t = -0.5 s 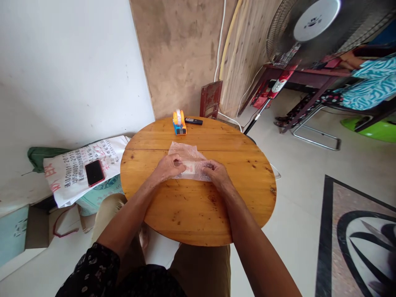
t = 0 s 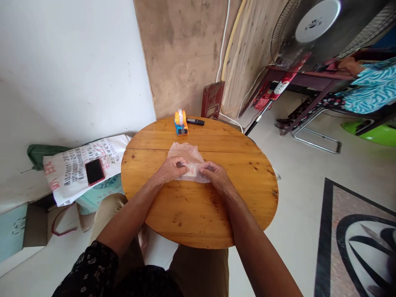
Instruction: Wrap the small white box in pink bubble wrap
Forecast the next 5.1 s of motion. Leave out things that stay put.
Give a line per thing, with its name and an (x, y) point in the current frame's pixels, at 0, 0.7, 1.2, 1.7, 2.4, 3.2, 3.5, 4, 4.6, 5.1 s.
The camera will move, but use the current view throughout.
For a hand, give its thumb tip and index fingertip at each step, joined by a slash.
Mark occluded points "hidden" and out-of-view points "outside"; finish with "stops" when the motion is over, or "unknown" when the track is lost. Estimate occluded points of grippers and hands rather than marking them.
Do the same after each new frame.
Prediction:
pink bubble wrap sheet: (189, 163) (190, 164) (190, 161) (186, 161) (187, 164) (189, 158) (189, 159) (193, 159) (195, 159) (197, 165)
left hand: (189, 170)/(185, 169) (189, 170)/(186, 169) (184, 169)/(183, 165) (171, 170)/(166, 165) (175, 175)/(166, 176) (181, 169)/(177, 168) (178, 171)/(174, 170) (180, 169)/(177, 166) (184, 174)/(190, 173) (186, 174)/(190, 175)
right hand: (200, 169)/(202, 171) (202, 169)/(198, 163) (188, 174)/(186, 170) (187, 176)/(184, 171) (185, 178)/(186, 174) (186, 173)/(183, 172) (188, 173)/(183, 173) (187, 174)/(182, 171) (194, 178)/(186, 167) (214, 175)/(216, 170)

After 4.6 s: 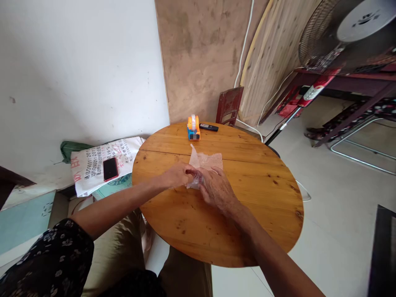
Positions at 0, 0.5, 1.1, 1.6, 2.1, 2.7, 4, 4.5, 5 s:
left hand: (192, 180)/(198, 179) (194, 180)/(198, 181) (194, 181)/(198, 183) (195, 181)/(197, 183) (196, 181)/(200, 183) (195, 181)/(199, 171) (196, 179)/(202, 178) stops
right hand: (202, 185)/(195, 172) (224, 184)/(228, 179) (214, 178)/(226, 168) (212, 178)/(217, 165) (202, 170)/(208, 163) (204, 181)/(202, 164) (209, 163)/(211, 162) (200, 156)/(203, 158) (201, 155)/(205, 157)

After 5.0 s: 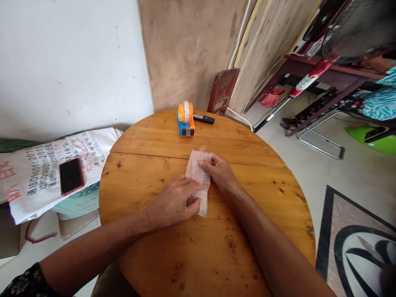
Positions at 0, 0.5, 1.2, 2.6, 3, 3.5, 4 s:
pink bubble wrap sheet: (199, 179) (199, 179) (197, 191) (193, 207) (193, 206) (192, 185) (192, 186)
left hand: (195, 197)/(203, 193) (193, 197)/(201, 191) (195, 194)/(191, 170) (181, 209)/(192, 197) (185, 204)/(196, 194) (188, 179)/(189, 183) (194, 197)/(198, 177)
right hand: (198, 162)/(202, 162) (200, 163)/(205, 162) (198, 191)/(203, 192) (200, 219)/(190, 217) (202, 214)/(196, 212) (195, 190)/(197, 167) (194, 188)/(198, 165)

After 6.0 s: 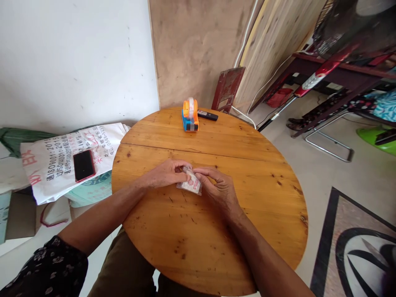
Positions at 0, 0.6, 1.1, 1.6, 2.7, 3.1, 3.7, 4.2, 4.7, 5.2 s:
left hand: (192, 178)/(193, 176) (192, 173)/(192, 173) (191, 171)/(192, 173) (191, 170)/(192, 172) (191, 169)/(191, 170) (192, 170)/(192, 169) (187, 161)/(186, 159) (190, 169)/(192, 159) (190, 167)/(191, 156) (188, 165)/(189, 161)
right hand: (197, 173)/(191, 173) (197, 173)/(191, 171) (196, 175)/(193, 174) (198, 176)/(192, 174) (203, 177)/(198, 171) (195, 184)/(197, 158) (201, 182)/(199, 168) (195, 186)/(197, 162) (197, 183)/(197, 166) (198, 178)/(195, 173)

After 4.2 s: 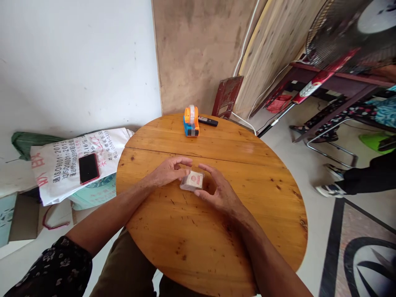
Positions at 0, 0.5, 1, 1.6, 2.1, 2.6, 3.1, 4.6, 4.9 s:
pink bubble wrap sheet: (192, 181) (193, 181) (193, 182) (194, 182) (197, 183) (198, 178) (198, 179) (196, 182) (199, 171)
left hand: (191, 172)/(193, 163) (191, 170)/(192, 160) (189, 169)/(190, 165) (193, 178)/(194, 164) (197, 188)/(201, 159) (197, 190)/(201, 155) (199, 193)/(200, 165) (188, 175)/(198, 161) (185, 163)/(186, 155)
right hand: (196, 189)/(198, 166) (198, 186)/(197, 170) (198, 181)/(196, 177) (202, 173)/(200, 177) (205, 167)/(205, 174) (208, 150)/(207, 155) (209, 156)/(205, 154) (204, 160)/(205, 166) (217, 153)/(215, 155)

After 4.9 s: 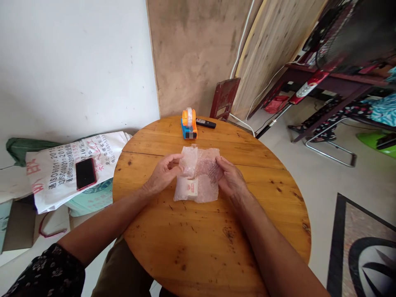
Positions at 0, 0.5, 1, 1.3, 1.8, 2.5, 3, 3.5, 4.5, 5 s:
small white box with red logo: (192, 188) (192, 188) (192, 188) (192, 188) (192, 188) (192, 188) (242, 168) (251, 180) stops
pink bubble wrap sheet: (197, 175) (194, 175) (191, 172) (190, 176) (191, 178) (192, 194) (194, 190) (179, 180) (192, 185) (192, 191)
left hand: (182, 167)/(184, 158) (193, 175)/(184, 169) (172, 155)/(166, 157) (169, 155)/(164, 149) (178, 157)/(180, 159) (177, 176)/(184, 164) (187, 197)/(193, 167) (189, 197)/(193, 182) (185, 190)/(189, 164) (187, 195)/(193, 181)
right hand: (215, 156)/(213, 158) (206, 161)/(196, 159) (216, 159)/(218, 165) (219, 163)/(220, 158) (204, 191)/(201, 190) (196, 192)/(194, 181) (240, 175)/(234, 160) (175, 200)/(169, 190) (209, 197)/(208, 174) (209, 197)/(211, 179)

